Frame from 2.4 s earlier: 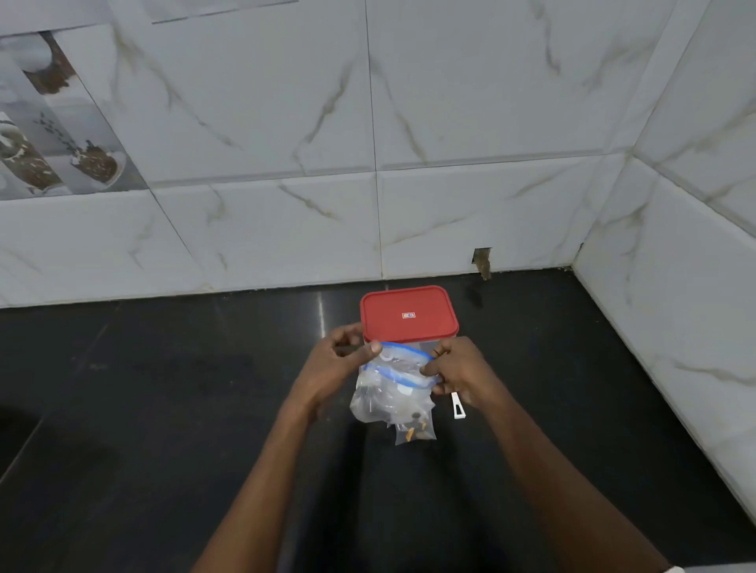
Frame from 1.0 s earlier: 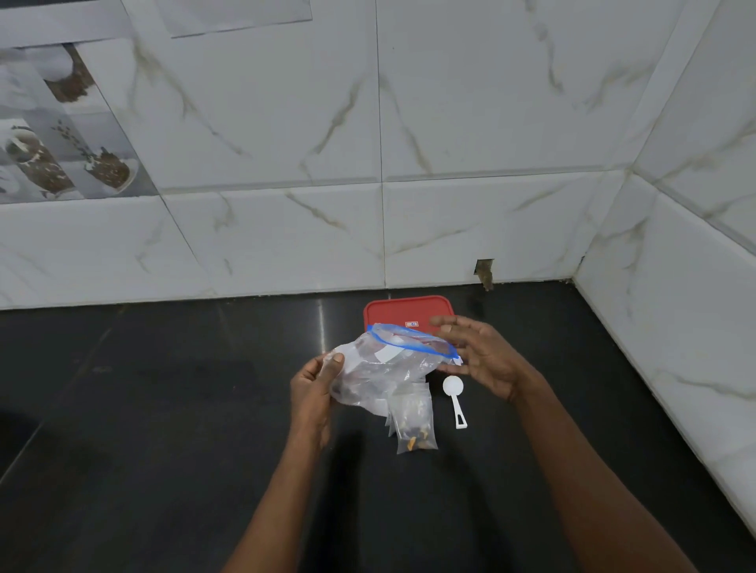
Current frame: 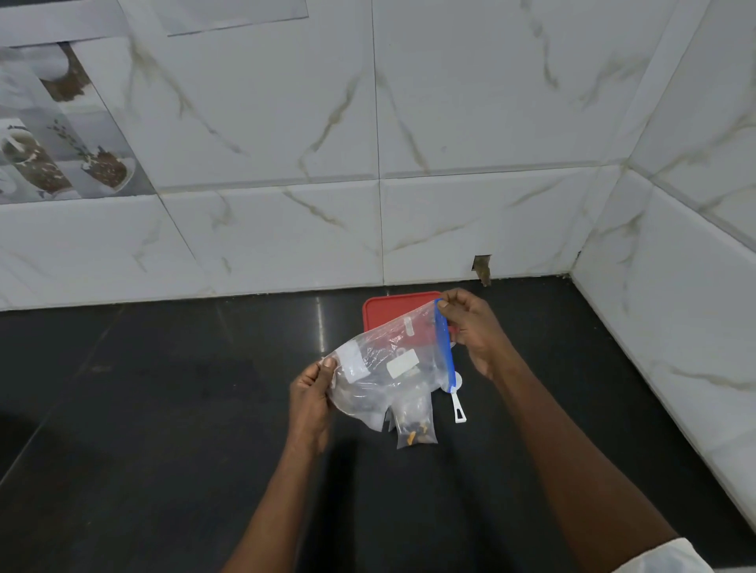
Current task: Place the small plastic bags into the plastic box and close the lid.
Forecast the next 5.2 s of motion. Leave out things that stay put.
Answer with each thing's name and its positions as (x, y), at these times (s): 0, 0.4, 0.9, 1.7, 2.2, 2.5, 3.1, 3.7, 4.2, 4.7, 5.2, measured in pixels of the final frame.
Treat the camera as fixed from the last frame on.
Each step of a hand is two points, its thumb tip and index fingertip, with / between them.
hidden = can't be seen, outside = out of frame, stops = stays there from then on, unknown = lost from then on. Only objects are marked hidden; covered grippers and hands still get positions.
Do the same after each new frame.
large clear zip bag with blue seal: (387, 364) (380, 327) (396, 334) (401, 337) (397, 309) (392, 300) (396, 324) (410, 346) (409, 344) (405, 338) (402, 341)
left hand: (332, 360)/(344, 360) (344, 364)/(358, 361) (374, 398)/(369, 384) (351, 382)/(352, 364) (372, 364)/(343, 336) (418, 354)/(372, 320) (376, 372)/(384, 351) (371, 386)/(364, 368) (373, 385)/(367, 369) (364, 380)/(367, 357) (367, 383)/(362, 368)
right hand: (432, 305)/(431, 307) (417, 335)/(423, 325) (451, 305)/(457, 321) (458, 307)/(462, 299) (449, 273)/(448, 268) (410, 272)/(408, 265) (439, 295)/(456, 294) (450, 345)/(463, 338) (453, 388)/(455, 366) (460, 375)/(451, 353) (447, 376)/(455, 371)

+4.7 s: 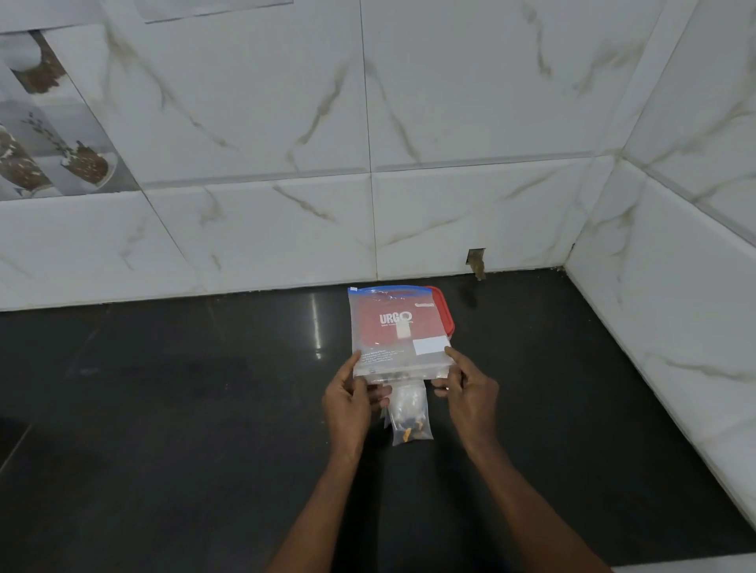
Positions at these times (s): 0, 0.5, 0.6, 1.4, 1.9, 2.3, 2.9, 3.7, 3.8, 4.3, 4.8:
large clear zip bag with blue seal: (399, 334) (396, 337) (398, 338) (394, 351) (394, 358) (399, 369) (385, 357) (393, 368) (394, 371) (397, 380) (394, 366)
left hand: (358, 377)/(360, 355) (361, 380)/(356, 366) (360, 382)/(343, 361) (369, 384)/(373, 385) (360, 386)/(367, 388) (359, 383)/(362, 383) (344, 350)/(348, 348) (341, 333)/(343, 333) (343, 332)/(345, 334) (346, 337)/(350, 338) (341, 331)/(344, 334)
right hand: (455, 371)/(446, 349) (442, 372)/(450, 367) (439, 375)/(456, 364) (438, 375)/(442, 374) (435, 376)/(438, 373) (429, 369)/(430, 373) (424, 341)/(422, 343) (431, 312)/(439, 299) (404, 304)/(406, 290) (358, 322)/(359, 317) (444, 310)/(445, 309)

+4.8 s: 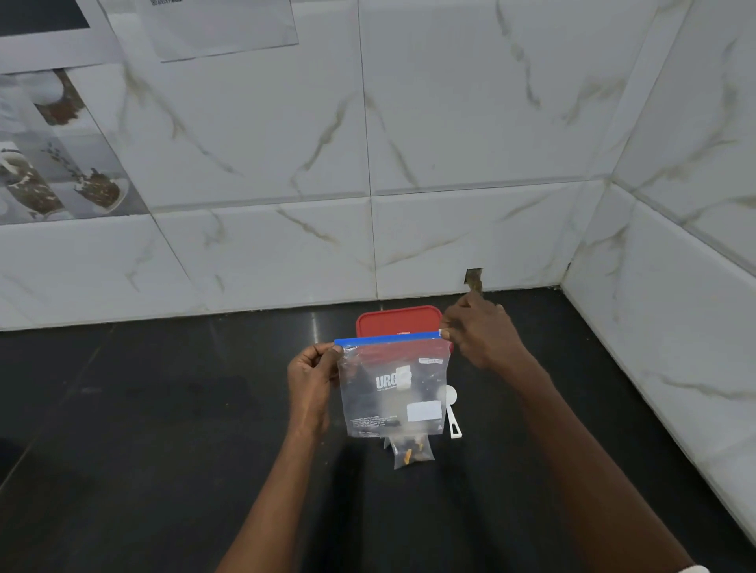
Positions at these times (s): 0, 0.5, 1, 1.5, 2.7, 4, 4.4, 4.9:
large clear zip bag with blue seal: (393, 385) (375, 383) (355, 367) (317, 374) (322, 350) stops
left hand: (341, 350)/(344, 353) (327, 344)/(330, 343) (320, 348)/(330, 344) (283, 367)/(286, 347) (346, 370)/(330, 350) (346, 345)/(337, 326) (362, 335)/(362, 344) (360, 343)/(361, 347)
right hand: (442, 329)/(443, 328) (410, 361)/(404, 353) (391, 392)/(399, 367) (365, 402)/(373, 396) (364, 406)/(356, 391) (419, 385)/(413, 371) (444, 323)/(448, 330) (452, 336)/(449, 336)

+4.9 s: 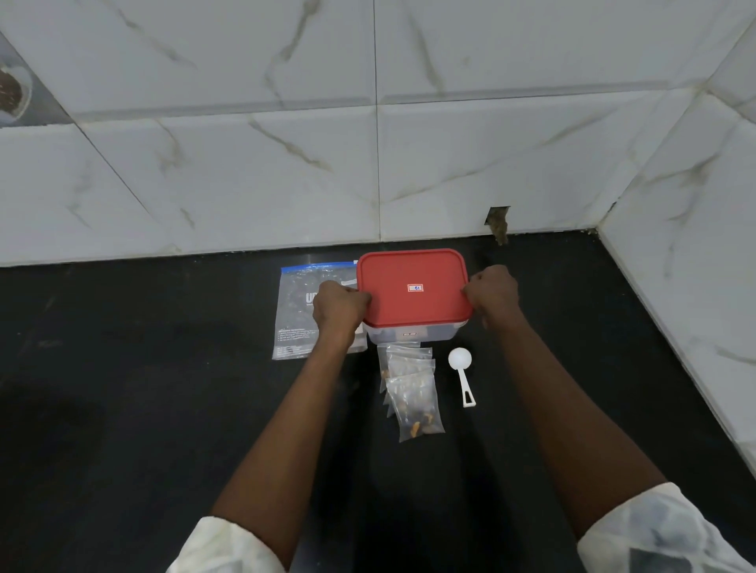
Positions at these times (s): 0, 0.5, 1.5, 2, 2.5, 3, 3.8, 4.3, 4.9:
red plastic lid: (415, 287) (342, 327) (313, 387) stops
bunch of small plastic bags with orange and brown pieces: (416, 405) (416, 405) (416, 405) (413, 399) (416, 395) (407, 389) (405, 287) (434, 304) (430, 305)
left hand: (361, 301)/(363, 306) (260, 312)/(282, 334) (289, 392)/(288, 383) (383, 397)/(378, 371) (395, 394)/(389, 371) (404, 394)/(385, 359) (402, 302)/(399, 300) (427, 308)/(413, 304) (411, 305)/(400, 293)
right hand: (472, 293)/(469, 294) (409, 331)/(403, 321) (437, 385)/(443, 381) (424, 401)/(423, 400) (431, 391)/(432, 383) (421, 388)/(422, 384) (465, 308)/(468, 299) (462, 307)/(467, 294) (460, 307)/(465, 294)

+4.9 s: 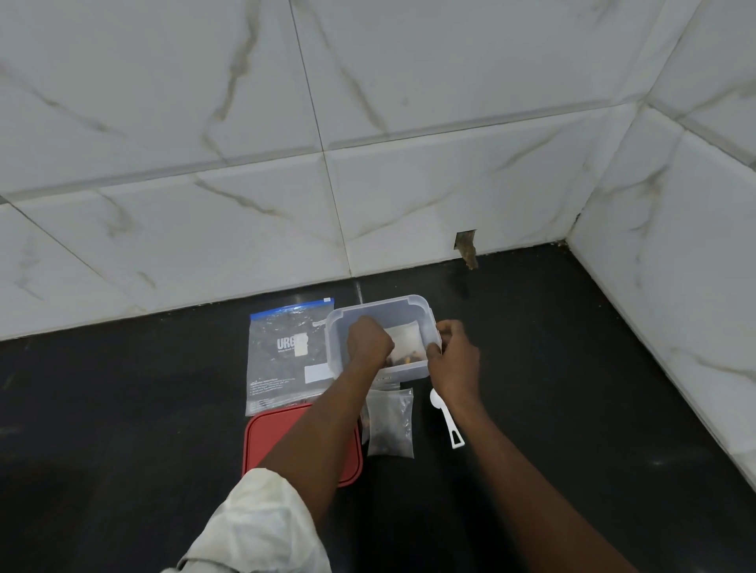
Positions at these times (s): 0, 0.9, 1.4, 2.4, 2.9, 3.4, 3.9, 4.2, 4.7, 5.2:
bunch of small plastic bags with orange and brown pieces: (404, 344) (388, 357) stops
bunch of small plastic bags with dark pieces: (389, 422) (378, 417) (381, 419) (367, 356) (356, 340) (354, 350) (352, 354) (364, 350) (383, 349) (354, 359)
left hand: (387, 343)/(375, 331) (361, 404)/(362, 408) (367, 410)/(364, 407) (345, 362)/(347, 368) (334, 358)/(322, 344) (334, 359)/(322, 344) (334, 359)/(323, 344) (320, 343)/(320, 329) (367, 355)/(368, 338) (288, 348)/(298, 348)
right hand: (435, 344)/(438, 329) (397, 404)/(393, 400) (396, 403)/(392, 398) (393, 355)/(389, 364) (373, 341)/(378, 329) (370, 341)/(369, 330) (354, 363)/(355, 348) (394, 328)/(387, 321) (397, 355)/(395, 335) (380, 339)/(379, 352)

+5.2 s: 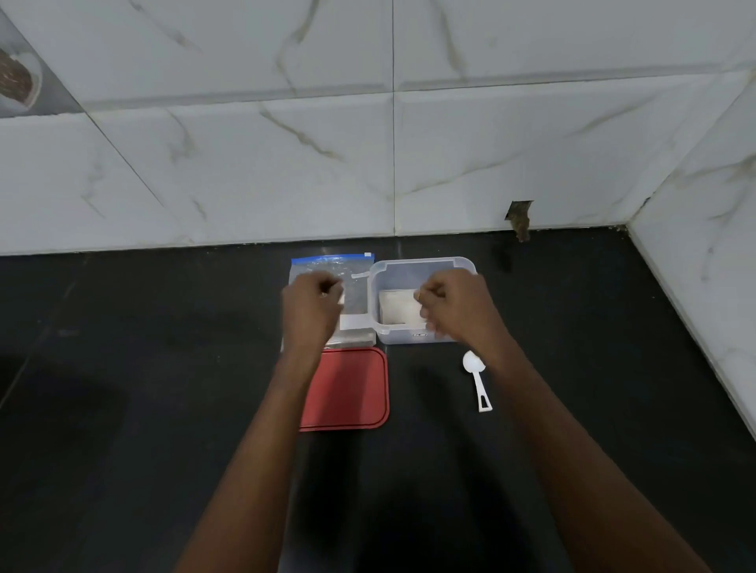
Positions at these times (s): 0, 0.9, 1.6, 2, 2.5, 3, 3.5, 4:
red plastic lid: (335, 388) (386, 247) (427, 290) stops
white measuring spoon: (477, 379) (477, 379) (477, 379) (477, 379) (477, 379) (477, 379) (475, 373) (467, 284)
left hand: (333, 289)/(342, 291) (305, 230)/(328, 252) (369, 312)/(359, 294) (366, 271)/(350, 272) (399, 271)/(392, 254) (402, 271)/(394, 249) (396, 304)/(388, 286) (395, 304)/(389, 287)
right hand: (425, 293)/(423, 305) (484, 220)/(459, 244) (481, 298)/(482, 283) (483, 271)/(494, 251) (443, 269)/(456, 246) (473, 269)/(490, 250) (476, 379)/(482, 381) (466, 282)/(466, 286)

